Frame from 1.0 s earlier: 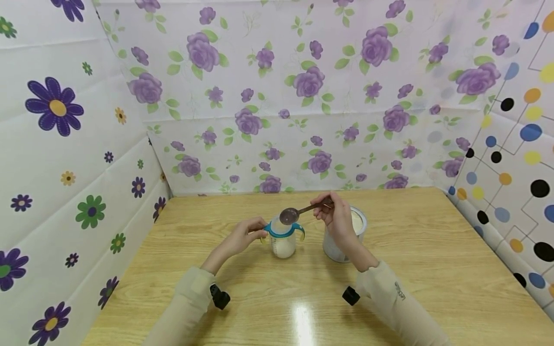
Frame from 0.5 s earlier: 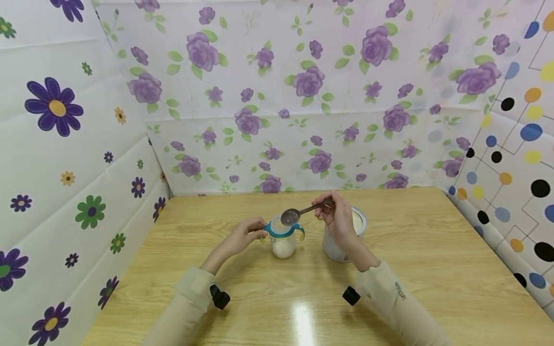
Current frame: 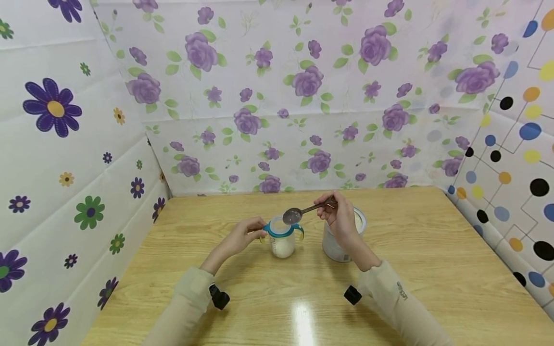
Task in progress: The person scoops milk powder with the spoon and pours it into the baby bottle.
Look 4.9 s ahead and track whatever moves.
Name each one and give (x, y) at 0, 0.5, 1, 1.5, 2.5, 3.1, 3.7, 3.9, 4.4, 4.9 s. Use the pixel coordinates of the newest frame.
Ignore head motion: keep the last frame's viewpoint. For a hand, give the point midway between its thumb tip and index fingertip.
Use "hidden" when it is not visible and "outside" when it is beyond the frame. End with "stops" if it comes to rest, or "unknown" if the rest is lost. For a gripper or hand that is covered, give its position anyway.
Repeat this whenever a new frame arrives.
dark metal spoon: (308, 210) (311, 210) (315, 211) (319, 211) (335, 209) (347, 207) (350, 208) (353, 208) (356, 211) (349, 219)
right hand: (323, 195) (327, 195) (330, 196) (334, 196) (349, 194) (363, 192) (366, 193) (369, 192) (365, 196) (352, 206)

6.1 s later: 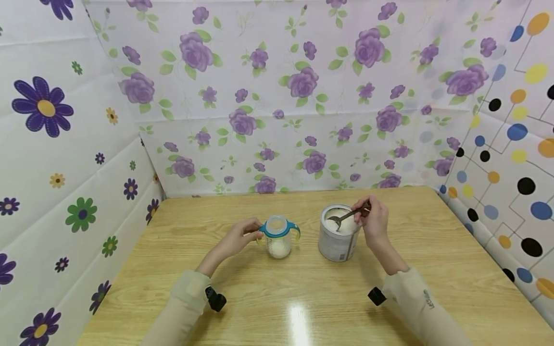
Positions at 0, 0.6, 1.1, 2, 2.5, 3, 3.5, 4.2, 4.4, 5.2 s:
dark metal spoon: (348, 215) (352, 211) (351, 207) (344, 204) (339, 203) (334, 204) (327, 205) (323, 206) (322, 207) (318, 207)
right hand: (359, 199) (369, 197) (366, 195) (361, 193) (355, 191) (349, 192) (343, 193) (339, 194) (337, 194) (332, 195)

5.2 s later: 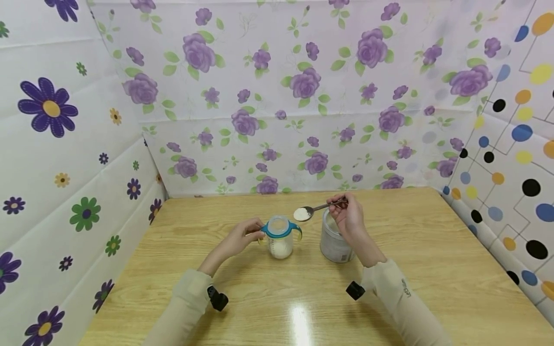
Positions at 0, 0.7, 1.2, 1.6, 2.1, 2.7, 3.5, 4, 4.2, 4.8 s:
dark metal spoon: (319, 208) (312, 209) (305, 208) (299, 210) (293, 213) (293, 214) (296, 215) (298, 213) (299, 212) (302, 210)
right hand: (334, 195) (327, 195) (320, 196) (313, 197) (304, 199) (300, 204) (305, 204) (311, 201) (313, 199) (317, 197)

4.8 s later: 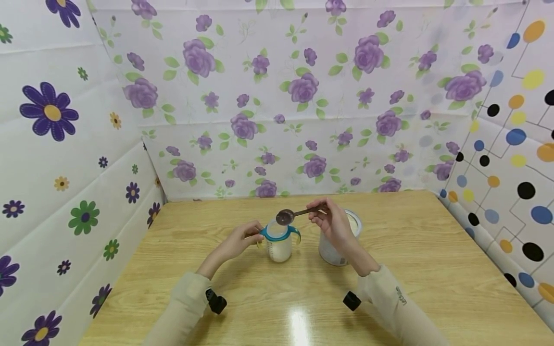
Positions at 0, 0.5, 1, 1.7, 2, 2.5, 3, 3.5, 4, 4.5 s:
dark metal spoon: (300, 212) (307, 211) (319, 209) (328, 209) (332, 209) (338, 207) (346, 206) (350, 207) (348, 215) (348, 222)
right hand: (315, 200) (324, 198) (338, 197) (345, 199) (349, 199) (356, 196) (364, 192) (367, 192) (358, 197) (352, 201)

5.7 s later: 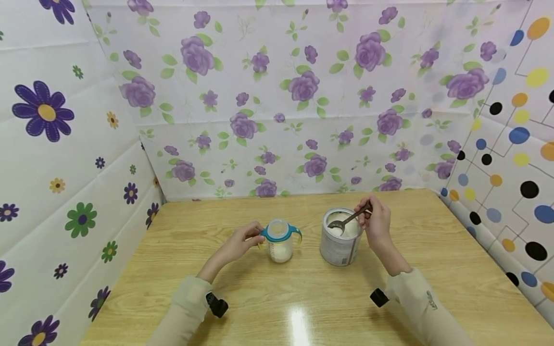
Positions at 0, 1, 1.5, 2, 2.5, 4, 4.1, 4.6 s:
dark metal spoon: (349, 219) (352, 215) (352, 214) (351, 212) (350, 210) (346, 209) stops

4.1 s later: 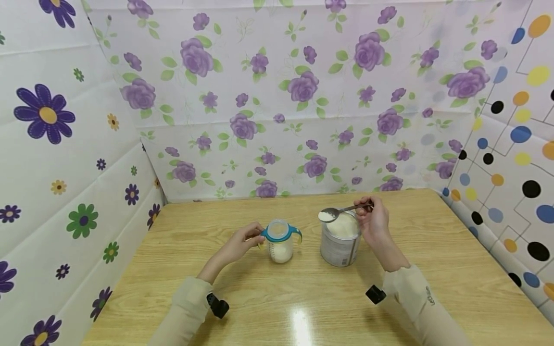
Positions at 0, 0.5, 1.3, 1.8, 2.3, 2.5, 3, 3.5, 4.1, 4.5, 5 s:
dark metal spoon: (345, 210) (342, 208) (335, 209) (329, 210) (324, 210) (321, 212) (316, 211) (309, 212) (303, 214) (299, 215) (292, 220)
right hand: (361, 197) (358, 197) (351, 198) (344, 198) (339, 198) (337, 199) (332, 201) (324, 200) (319, 201) (313, 201) (299, 209)

